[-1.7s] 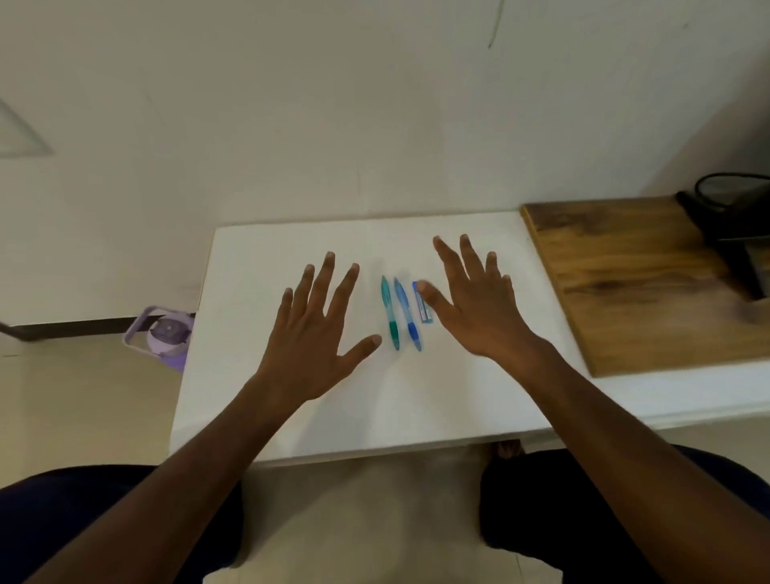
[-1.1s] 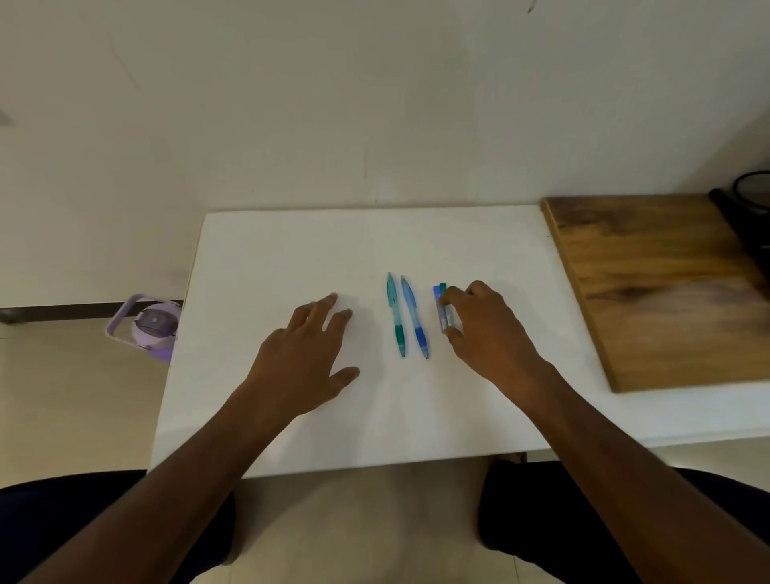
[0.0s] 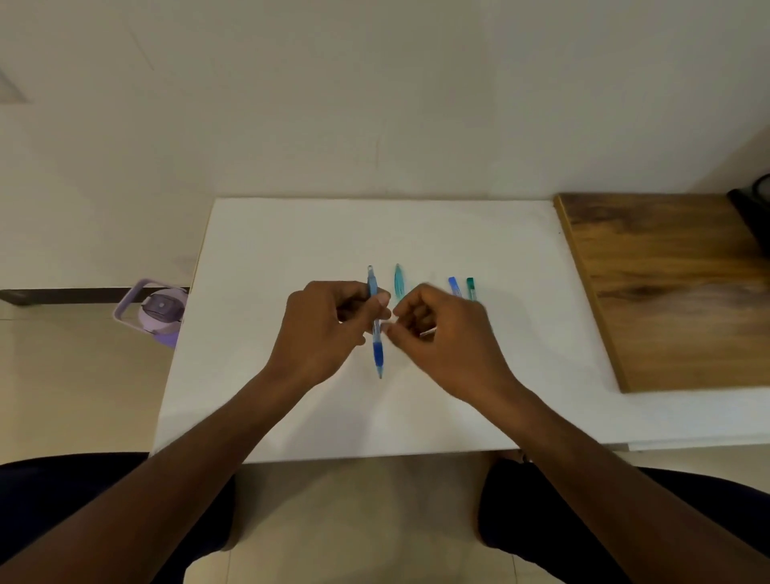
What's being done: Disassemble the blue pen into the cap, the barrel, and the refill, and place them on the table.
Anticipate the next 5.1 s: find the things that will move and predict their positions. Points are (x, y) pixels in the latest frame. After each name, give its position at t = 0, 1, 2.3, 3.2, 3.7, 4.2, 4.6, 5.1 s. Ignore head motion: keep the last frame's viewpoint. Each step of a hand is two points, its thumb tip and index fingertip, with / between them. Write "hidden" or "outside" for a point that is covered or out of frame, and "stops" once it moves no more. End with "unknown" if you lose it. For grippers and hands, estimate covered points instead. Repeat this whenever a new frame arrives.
blue mechanical pencil: (375, 324) (374, 360) (376, 366) (367, 375) stops
blue lead refill case: (456, 291) (456, 291) (456, 291) (451, 306) (399, 316) (400, 341) (402, 357) (404, 339)
light blue pencil end cap: (371, 269) hidden (436, 346) stops
dark blue lead case cap: (452, 282) (452, 282) (452, 282) (439, 294) (395, 299) hidden hidden hidden
left hand: (383, 295)/(385, 297) (395, 329)/(392, 328) (385, 332)/(372, 327) (368, 310)/(358, 309) (396, 308)/(390, 300) (395, 309)/(397, 303) (387, 324)/(382, 321) (340, 349)/(334, 341)
right hand: (384, 324)/(395, 316) (427, 342)/(442, 338) (442, 341)/(462, 345) (449, 311)/(460, 299) (396, 327)/(407, 320) (395, 324)/(397, 323) (388, 342)/(394, 340) (401, 319)/(403, 326)

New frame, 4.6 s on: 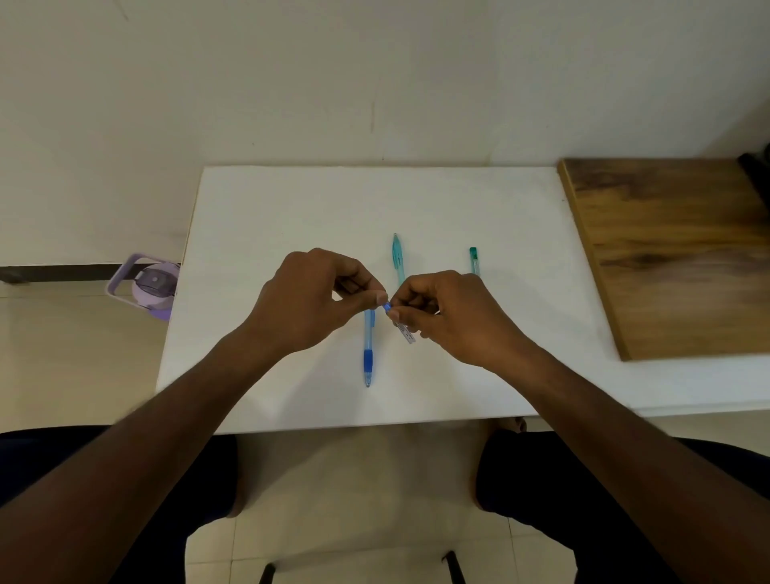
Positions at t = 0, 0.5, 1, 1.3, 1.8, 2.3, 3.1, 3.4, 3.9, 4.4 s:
blue lead refill case: (401, 325) (402, 307) (374, 272) (369, 271) (373, 272) (392, 276) (420, 243) (418, 248) (410, 271) (409, 286)
thin pencil lead: hidden hidden hidden hidden hidden (347, 282) (378, 243) (378, 247) (373, 240) (340, 239)
left hand: (385, 293)/(380, 290) (337, 320)/(331, 312) (268, 215)/(370, 218) (269, 214)/(380, 194) (279, 216)/(386, 204) (275, 215)/(382, 202) (361, 230)/(374, 246) (360, 239)/(367, 247) (350, 216)/(348, 222) (315, 212)/(312, 219)
right hand: (386, 311)/(392, 309) (400, 288)/(401, 295) (375, 268)/(366, 265) (354, 282)/(361, 265) (363, 286)/(370, 266) (368, 281)/(377, 262) (397, 244)/(401, 228) (395, 248)/(398, 236) (393, 261)/(400, 250) (402, 275)/(409, 264)

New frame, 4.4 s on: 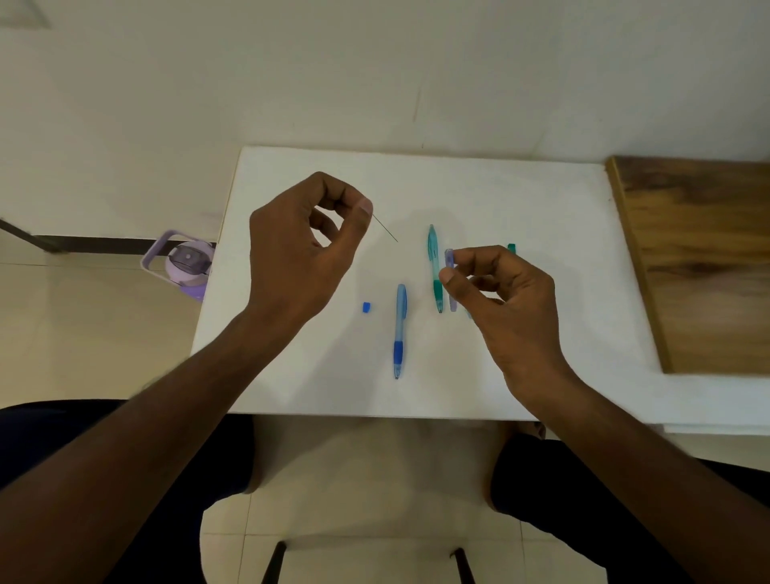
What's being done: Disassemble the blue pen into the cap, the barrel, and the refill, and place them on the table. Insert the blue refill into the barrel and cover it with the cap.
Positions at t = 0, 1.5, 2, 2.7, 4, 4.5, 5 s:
blue mechanical pencil: (399, 331) (403, 324) (424, 300) (431, 300) (384, 297) (389, 281) (400, 291)
blue lead refill case: (451, 279) (448, 359) stops
tiny pencil eraser: (484, 316) (484, 316) (484, 316) (484, 316) (481, 317) (466, 295) (445, 266)
thin pencil lead: (384, 226) hidden (456, 256) (457, 260) hidden hidden hidden
left hand: (362, 197)/(357, 204) (419, 313)/(391, 316) (434, 303)/(424, 279) (434, 303)/(427, 278) (385, 269)/(391, 275) (414, 259)/(414, 265) (430, 272)/(426, 275)
right hand: (444, 268)/(451, 257) (467, 256)/(467, 263) (468, 246)/(470, 249) (470, 245)/(472, 248) (478, 313)/(482, 306) (462, 278)/(469, 274) (455, 262)/(447, 260)

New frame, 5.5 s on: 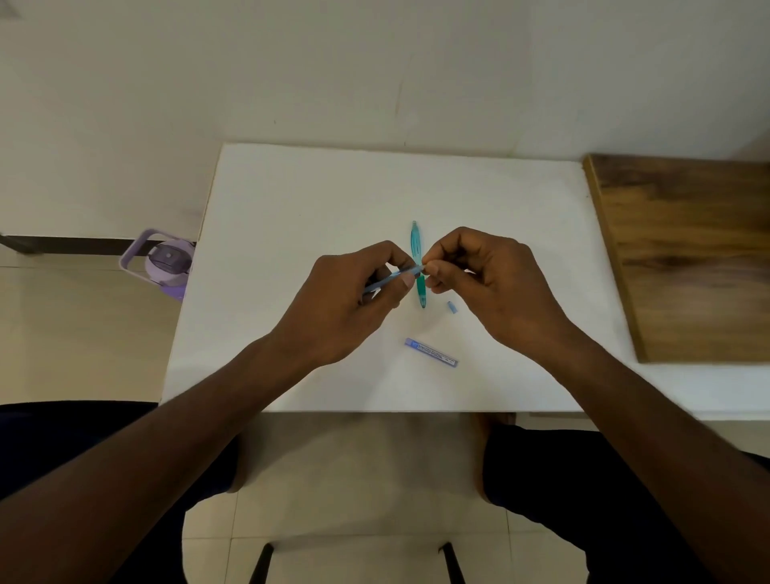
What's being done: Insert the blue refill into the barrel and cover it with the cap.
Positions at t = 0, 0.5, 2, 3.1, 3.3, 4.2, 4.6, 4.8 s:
blue mechanical pencil: (379, 285) (359, 262) (363, 268) (376, 260) (383, 259) (319, 276) (310, 284) (310, 284)
blue lead refill case: (432, 353) (432, 353) (432, 353) (432, 353) (432, 353) (390, 346) (352, 289) (321, 258)
light blue pencil end cap: (451, 307) (451, 307) hidden (400, 244) (401, 244) (327, 233) stops
tiny pencil eraser: (423, 269) (403, 235) (386, 242) hidden hidden hidden hidden hidden
left hand: (413, 273)/(408, 274) (387, 245)/(389, 243) (375, 258)/(377, 257) (388, 259)/(391, 251) (395, 259)/(398, 246) (333, 238)/(308, 246) (358, 275)/(358, 275) (326, 240)/(322, 247)
right hand: (430, 266)/(428, 266) (426, 241)/(420, 235) (410, 231)/(408, 221) (409, 242)/(405, 237) (407, 241)/(401, 236) (384, 331)/(400, 330) (356, 278)/(374, 274) (350, 273)/(359, 261)

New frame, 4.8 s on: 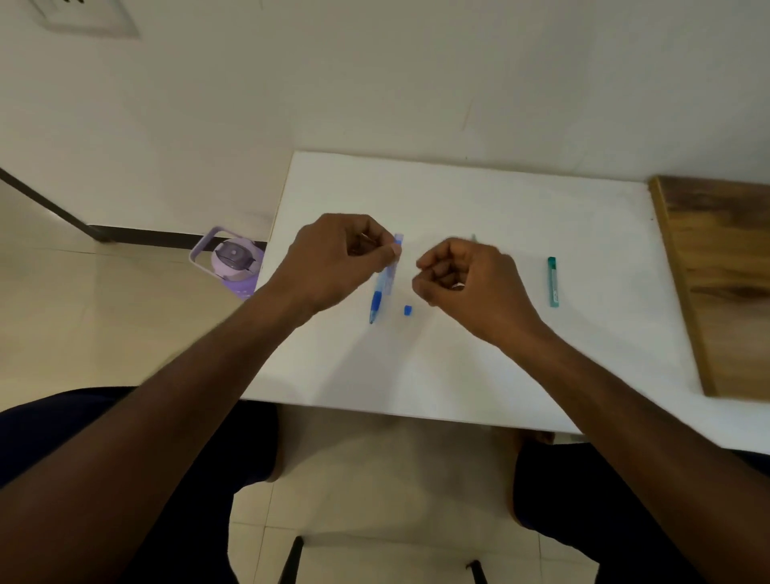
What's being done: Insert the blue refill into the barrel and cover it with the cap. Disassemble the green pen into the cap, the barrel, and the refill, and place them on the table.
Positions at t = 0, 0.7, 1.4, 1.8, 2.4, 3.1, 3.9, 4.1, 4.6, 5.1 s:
green mechanical pencil: (473, 238) (473, 238) (473, 238) (473, 238) (473, 238) (481, 275) (448, 308) (443, 306) (438, 298) (433, 315)
blue lead refill case: (392, 265) (411, 263) (464, 280) (461, 300) (581, 294) (607, 298) stops
dark blue lead case cap: (408, 311) (443, 259) (460, 265) (452, 272) (512, 278) (575, 284) stops
light green pencil end cap: (473, 237) (473, 237) (473, 237) (473, 237) (473, 237) (477, 236) (473, 263) (468, 267) (472, 257) (478, 280)
left hand: (397, 248)/(392, 254) (409, 254)/(411, 250) (444, 280)/(443, 276) (441, 289)/(441, 288) (431, 290)/(417, 290) (398, 260)/(390, 263) (467, 294)/(454, 289) (462, 292)/(451, 289) (458, 288)/(446, 287) (458, 302)/(444, 299)
right hand: (415, 281)/(424, 269) (441, 269)/(448, 260) (464, 274)/(465, 259) (454, 282)/(452, 264) (562, 275)/(568, 271) (461, 283)/(487, 271) (483, 252)/(476, 259) (477, 261)/(472, 264) (483, 252)/(474, 254) (477, 299)/(487, 299)

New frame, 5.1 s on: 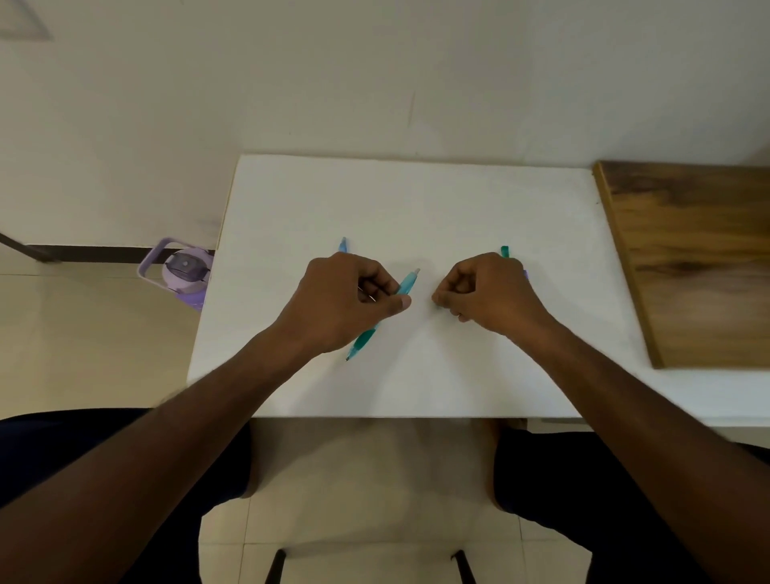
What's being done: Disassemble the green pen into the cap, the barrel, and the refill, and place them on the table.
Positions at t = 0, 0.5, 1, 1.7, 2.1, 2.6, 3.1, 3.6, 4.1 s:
green mechanical pencil: (384, 314) (385, 313) (391, 315) (391, 334) stops
green lead refill case: (505, 253) (505, 253) (505, 253) (505, 253) (508, 267) (414, 277) (424, 282) (425, 295) (434, 297)
light green pencil end cap: (430, 276) (438, 297) stops
tiny pencil eraser: (417, 271) (418, 268) (435, 280) (454, 295) stops
dark green lead case cap: (505, 250) hidden hidden hidden (499, 255) (416, 261) (419, 266) (449, 288) (473, 306)
left hand: (411, 299)/(397, 297) (411, 298)/(397, 296) (418, 299)/(405, 298) (403, 312)/(383, 308) (407, 307)/(382, 297) (418, 270)/(413, 264) (416, 280)/(413, 276) (419, 280)/(413, 275) (417, 275)/(410, 266)
right hand: (433, 294)/(444, 294) (423, 264)/(420, 273) (448, 236)/(443, 247) (491, 251)/(505, 261) (487, 265)/(504, 251) (412, 284)/(417, 278) (420, 273)/(423, 270) (476, 282)/(489, 284) (469, 292)/(493, 295)

